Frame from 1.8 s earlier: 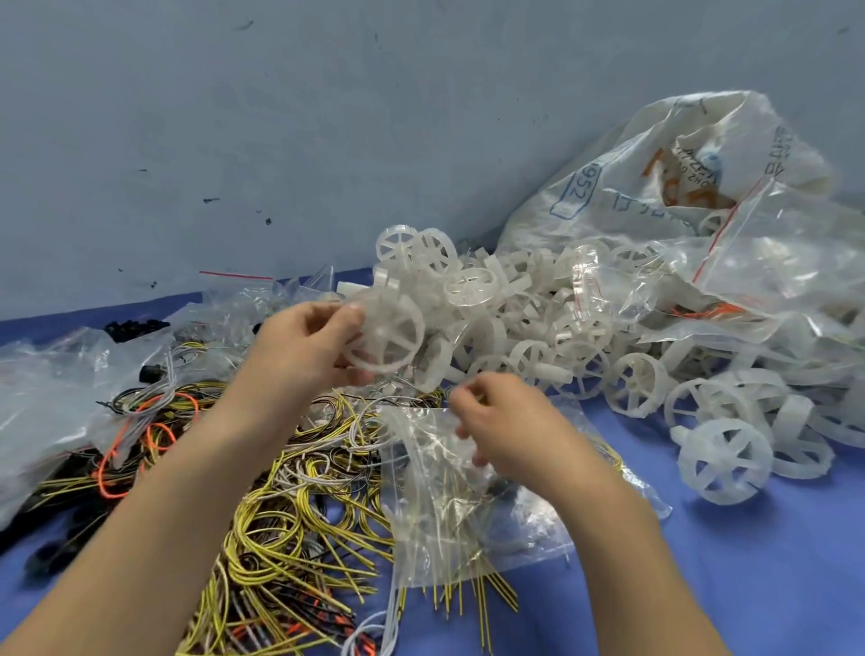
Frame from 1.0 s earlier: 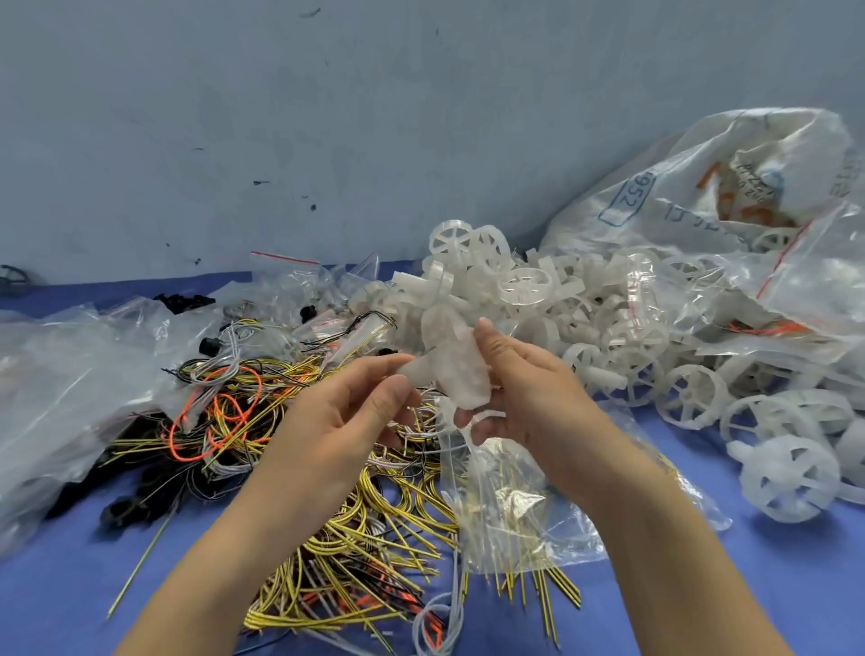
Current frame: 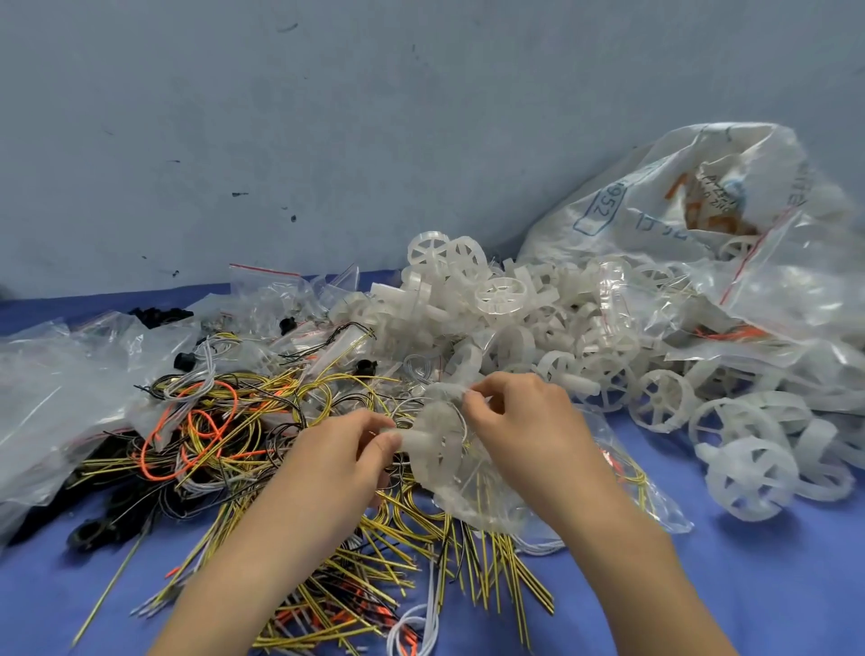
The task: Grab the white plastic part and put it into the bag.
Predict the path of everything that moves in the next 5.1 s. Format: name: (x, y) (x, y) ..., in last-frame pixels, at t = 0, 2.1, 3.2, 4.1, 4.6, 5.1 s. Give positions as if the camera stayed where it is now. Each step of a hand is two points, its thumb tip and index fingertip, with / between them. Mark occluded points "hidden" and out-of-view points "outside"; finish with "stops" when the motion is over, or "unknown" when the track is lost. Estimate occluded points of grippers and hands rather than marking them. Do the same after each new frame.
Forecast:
white plastic spoked wheel: (750, 477) (750, 477) (413, 402) (454, 492) hidden hidden
clear zip bag with white seal: (547, 480) (518, 455) (528, 476) (568, 457) (588, 448) (567, 451)
left hand: (395, 426)/(404, 428) (505, 426)/(518, 425) (375, 402)/(395, 403) (447, 442)/(466, 452) unknown
right hand: (473, 390)/(461, 405) (557, 344)/(544, 344) (400, 368)/(395, 330) (437, 394)/(451, 413) (422, 397)/(430, 404) (440, 389)/(452, 406)

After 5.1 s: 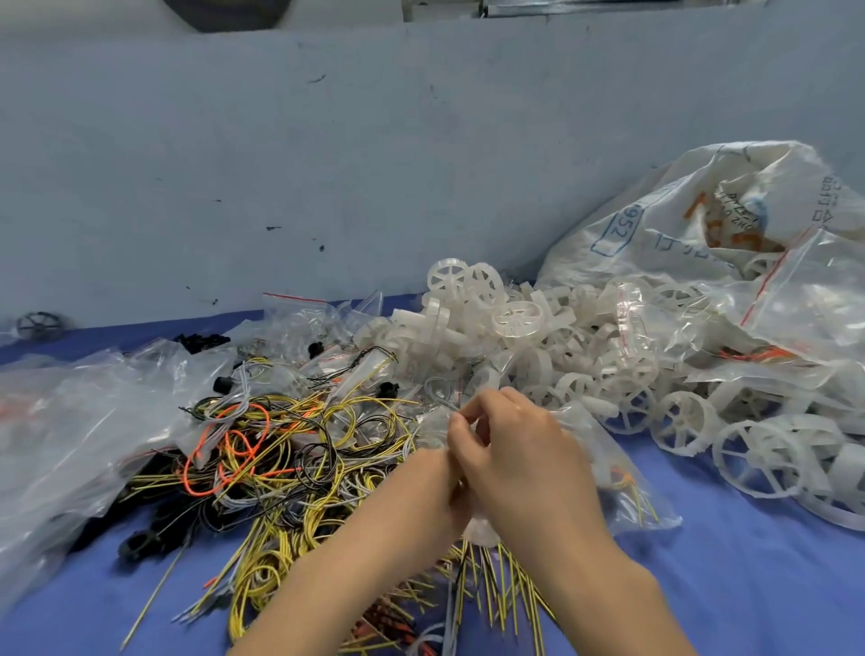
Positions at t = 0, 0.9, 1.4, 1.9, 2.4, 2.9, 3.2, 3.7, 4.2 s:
clear zip bag with white seal: (574, 473) (553, 477) (537, 476) (513, 480) (520, 479) (518, 481) (517, 478) (520, 484) (519, 485)
small zip bag of hardware: hidden hidden (349, 372) (368, 364) (346, 324) (303, 326) (351, 342) (363, 344) (379, 371)
left hand: (473, 473)/(484, 483) (485, 562)/(496, 538) (373, 404)/(391, 415) (365, 371)/(345, 381) (341, 303)/(335, 314) (290, 267)/(286, 278) (319, 283)/(326, 298) (343, 336)/(355, 348) (337, 362)/(363, 364)
right hand: (452, 412)/(465, 428) (412, 427)/(425, 435) (456, 425)/(456, 433) (475, 416)/(467, 430) (463, 409)/(461, 433) (465, 407)/(456, 428) (462, 404)/(452, 418) stops

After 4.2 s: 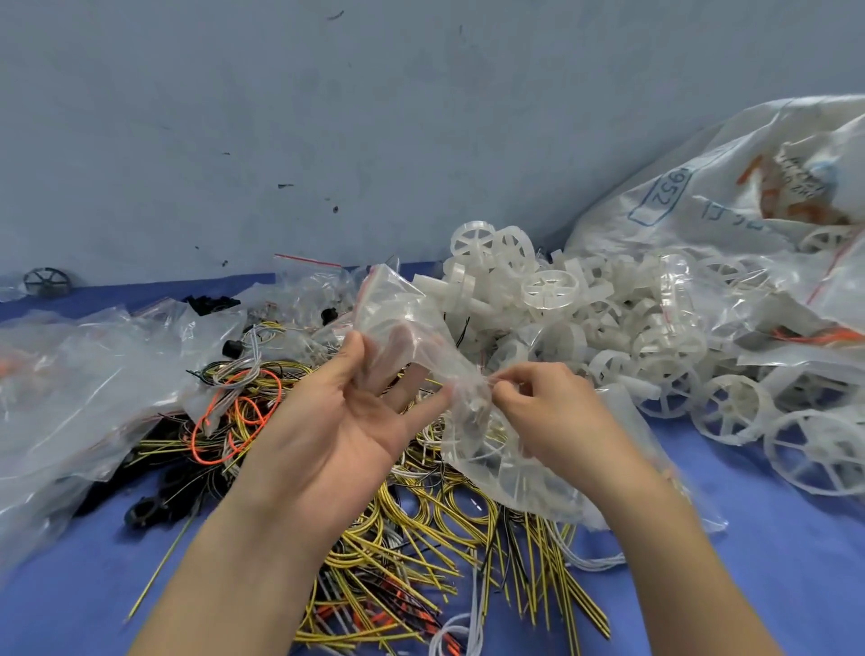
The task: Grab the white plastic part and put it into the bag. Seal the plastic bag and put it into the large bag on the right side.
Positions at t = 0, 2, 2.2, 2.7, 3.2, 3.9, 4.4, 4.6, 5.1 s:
clear zip bag with white seal: (561, 471) (541, 467) (533, 471) (533, 468) (489, 361) (492, 486) (485, 477) (485, 483) (457, 444)
small zip bag of hardware: (412, 338) (501, 455) hidden hidden hidden hidden hidden hidden hidden
left hand: (362, 327)/(392, 330) (491, 419)/(517, 440) (469, 417)/(504, 474) (447, 415)/(445, 445) (337, 243)/(339, 262) (407, 329)/(407, 285) (392, 308)/(410, 316) (383, 302)/(408, 313) (333, 291)/(358, 299)
right hand: (499, 378)/(480, 389) (488, 316)/(482, 341) (445, 349)/(464, 389) (459, 346)/(453, 359) (644, 160)/(609, 168) (391, 325)/(389, 296) (401, 308)/(405, 317) (394, 309)/(402, 316) (477, 300)/(476, 303)

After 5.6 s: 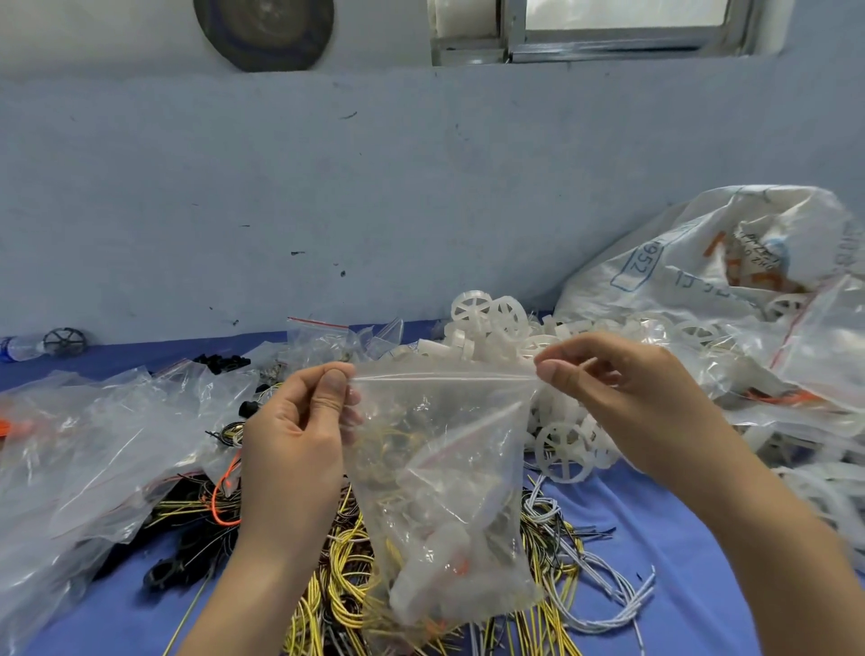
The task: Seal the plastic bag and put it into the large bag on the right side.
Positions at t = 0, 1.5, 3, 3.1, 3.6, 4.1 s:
clear zip bag with white seal: (443, 498) (462, 514) (497, 493) (494, 492) (498, 489) (501, 505)
left hand: (334, 369)/(356, 372) (523, 369)/(503, 379) (444, 370)/(432, 385) (437, 370)/(427, 383) (419, 374)/(405, 381) (594, 338)/(547, 367)
right hand: (531, 373)/(532, 366) (525, 372)/(507, 368) (561, 365)/(558, 360) (559, 364)/(553, 361) (569, 361)/(564, 357) (558, 361)/(550, 359)

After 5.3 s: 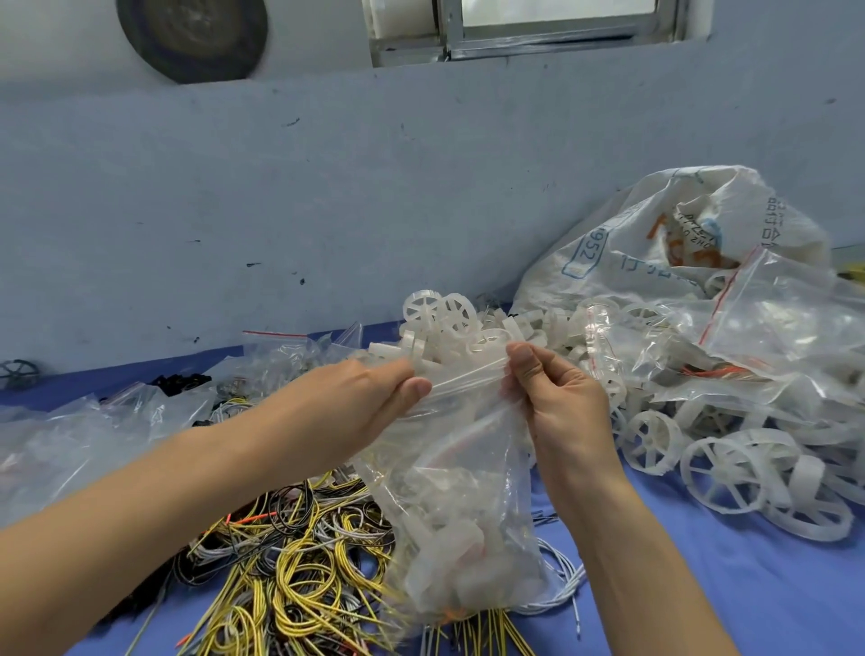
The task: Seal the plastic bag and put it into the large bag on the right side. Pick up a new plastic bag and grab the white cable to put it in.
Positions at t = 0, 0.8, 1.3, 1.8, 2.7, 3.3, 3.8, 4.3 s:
clear zip bag with white seal: (457, 498) (454, 506) (453, 501) (451, 485) outside (845, 325) hidden hidden
left hand: (423, 387)/(396, 412) (338, 388)/(381, 368) (366, 389)/(366, 387) (353, 389)/(353, 383) (815, 233)/(819, 243) (729, 339)/(733, 356) (484, 335)/(484, 352) (77, 444)/(70, 463)
right hand: (511, 344)/(499, 351) (375, 375)/(390, 365) (431, 364)/(437, 365) (538, 355)/(532, 356) (824, 137)/(816, 149) (671, 298)/(664, 300) (500, 271)/(488, 260) (239, 417)/(232, 398)

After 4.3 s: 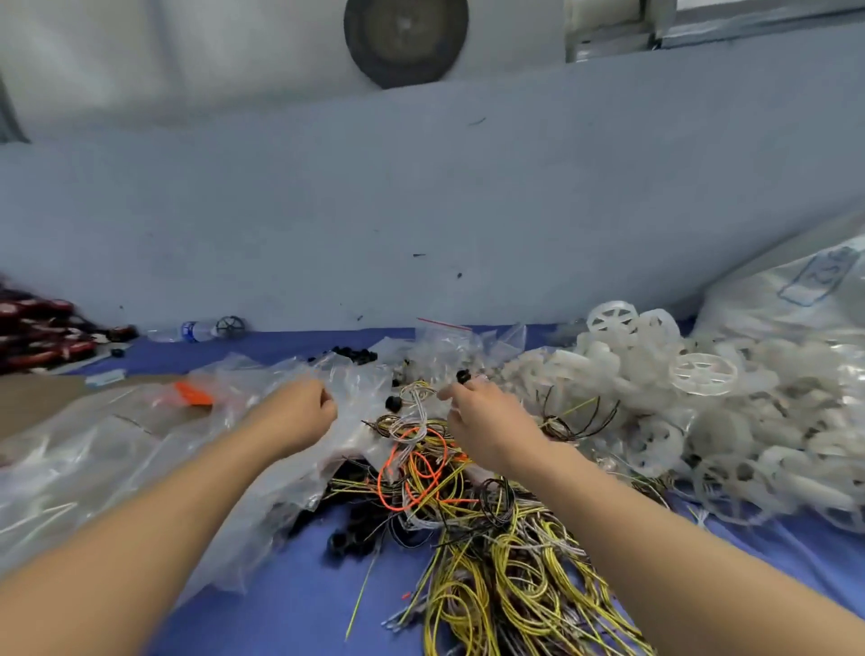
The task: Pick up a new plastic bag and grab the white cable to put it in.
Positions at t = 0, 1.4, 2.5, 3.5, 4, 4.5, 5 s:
clear zip bag with red seal: hidden (665, 303) (795, 544) outside outside outside (823, 554)
white plastic spoked wheel: hidden hidden hidden (674, 456) (664, 440) (702, 511) (633, 491)
left hand: (324, 405)/(319, 421) (754, 362)/(732, 379) (671, 565)/(673, 583) (667, 508)/(663, 487) (671, 457)/(650, 443) (672, 517)/(696, 514) (618, 462)/(676, 488)
right hand: (452, 407)/(439, 388) (709, 303)/(698, 312) (695, 517)/(656, 484) (713, 551)/(695, 533) (741, 541)/(735, 547) (716, 511)/(705, 510) (692, 485)/(687, 503)

